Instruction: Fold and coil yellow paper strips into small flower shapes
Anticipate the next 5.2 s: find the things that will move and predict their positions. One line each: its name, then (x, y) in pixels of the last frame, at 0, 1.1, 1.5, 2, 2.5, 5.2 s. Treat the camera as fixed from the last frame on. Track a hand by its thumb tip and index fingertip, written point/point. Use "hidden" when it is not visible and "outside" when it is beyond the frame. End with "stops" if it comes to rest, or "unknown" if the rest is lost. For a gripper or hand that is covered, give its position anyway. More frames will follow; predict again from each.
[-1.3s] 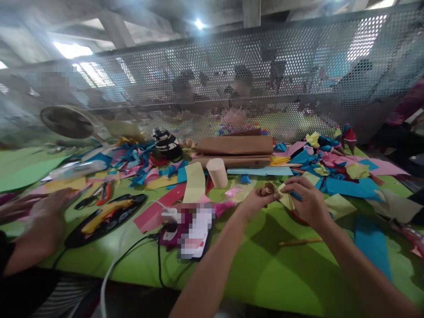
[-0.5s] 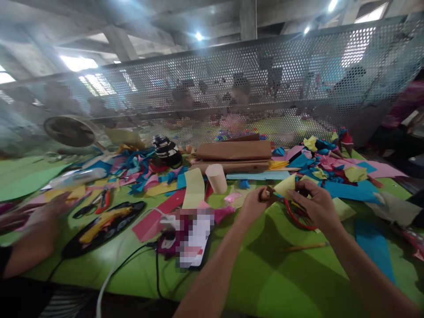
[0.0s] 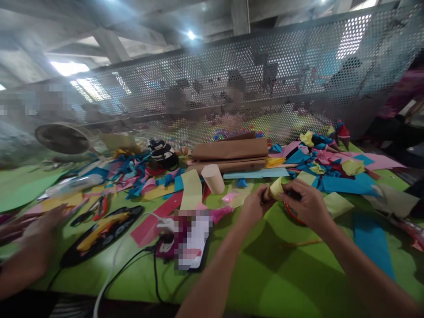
small brown paper cone: (267, 196) (268, 201) (270, 207) (271, 209) (269, 209) hidden
left hand: (275, 201)/(273, 193) (283, 207)/(280, 196) (270, 189)/(274, 207) (279, 200)/(282, 200) (274, 193)/(278, 201) unknown
right hand: (281, 193)/(283, 195) (277, 202)/(280, 202) (279, 195)/(284, 196) (278, 197)/(278, 202) (274, 202)/(282, 207) (275, 202)/(275, 193)

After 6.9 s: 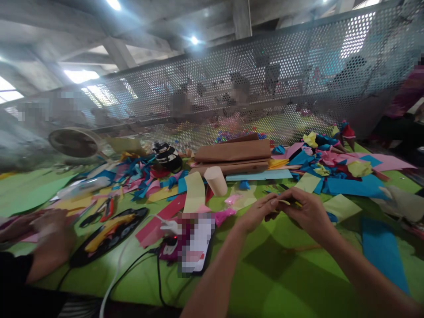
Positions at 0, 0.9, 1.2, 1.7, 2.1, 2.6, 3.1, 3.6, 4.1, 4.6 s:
yellow paper strip: (281, 200) (271, 187) (275, 189) (278, 193) (280, 194) (276, 189) (276, 190) (277, 190) (275, 195) (275, 195)
left hand: (279, 199)/(281, 207) (271, 190)/(277, 198) (275, 192)/(281, 200) (276, 194)/(279, 202) (281, 197)/(283, 204) (276, 192)/(281, 199) (273, 191)/(280, 195) (273, 192)/(280, 191) (270, 190)/(280, 203) (269, 190)/(280, 201)
right hand: (277, 203)/(278, 204) (277, 202)/(280, 198) (278, 204)/(279, 207) (277, 208)/(276, 214) (283, 197)/(278, 193) (283, 194)/(282, 188) (279, 203)/(277, 209) (277, 206)/(269, 210) (277, 205)/(274, 211) (278, 207)/(276, 212)

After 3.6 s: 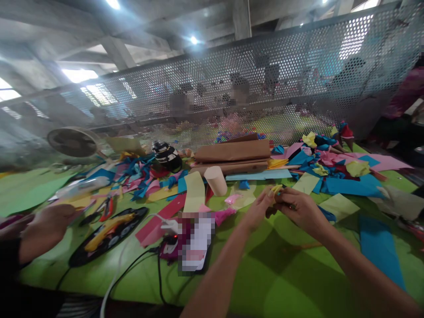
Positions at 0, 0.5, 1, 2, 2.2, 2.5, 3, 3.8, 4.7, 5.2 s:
left hand: (273, 191)/(279, 191) (270, 190)/(280, 202) (269, 190)/(280, 200) (271, 191)/(279, 203) (271, 190)/(278, 204) (271, 191)/(278, 205) (272, 190)/(279, 202) (274, 190)/(278, 203) (272, 190)/(276, 208) (273, 190)/(275, 207)
right hand: (277, 205)/(269, 209) (276, 205)/(274, 210) (277, 206)/(276, 211) (278, 207)/(280, 212) (277, 207)/(278, 212) (277, 207)/(278, 212) (278, 207)/(277, 211) (278, 206)/(276, 206) (278, 205)/(279, 211) (275, 206)/(278, 212)

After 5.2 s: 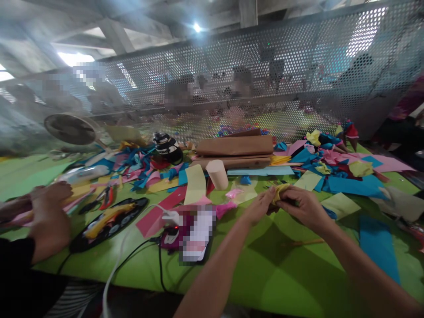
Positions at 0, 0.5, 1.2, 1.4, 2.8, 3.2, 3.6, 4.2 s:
left hand: (276, 186)/(277, 203) (276, 186)/(277, 203) (276, 186)/(276, 203) (277, 186)/(277, 203) (274, 186)/(283, 196) (275, 187)/(285, 193) (270, 184)/(285, 186) (278, 192)/(285, 197)
right hand: (278, 202)/(281, 208) (279, 202)/(282, 208) (280, 202)/(281, 208) (280, 202)/(284, 210) (279, 204)/(275, 206) (278, 206)/(273, 205) (280, 201)/(273, 203) (286, 193)/(278, 191)

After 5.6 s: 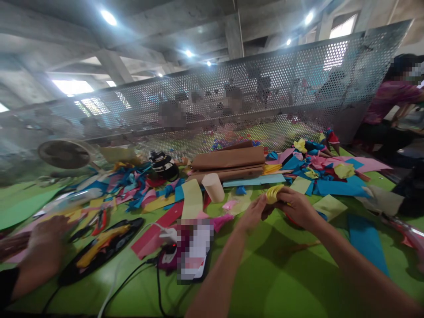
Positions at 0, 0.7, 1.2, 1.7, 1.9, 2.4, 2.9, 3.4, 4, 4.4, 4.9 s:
left hand: (267, 194)/(274, 205) (273, 201)/(278, 190) (270, 196)/(278, 194) unknown
right hand: (274, 203)/(267, 202) (277, 202)/(270, 200) (276, 204)/(270, 202) (275, 207)/(270, 207) (275, 205)/(269, 204) (273, 206)/(267, 207) (273, 207)/(270, 211) (271, 207)/(270, 210) (273, 207)/(270, 209) (275, 202)/(275, 205) (278, 197)/(277, 198)

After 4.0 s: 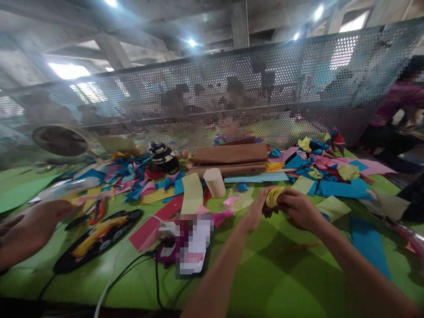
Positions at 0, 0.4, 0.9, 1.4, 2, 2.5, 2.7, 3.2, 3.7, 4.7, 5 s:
yellow paper strip: (274, 196) (277, 190) (283, 187) (282, 187) (282, 188) (282, 188) (282, 188) (281, 189) stops
right hand: (276, 205)/(273, 207) (279, 200)/(279, 203) (282, 196)/(281, 197) (282, 197)/(281, 198) (281, 198)/(282, 199) (281, 197)/(281, 199) (281, 197)/(281, 199) (281, 198)/(279, 198) (281, 198)/(278, 198) (278, 201)/(276, 202) (278, 201)/(276, 203)

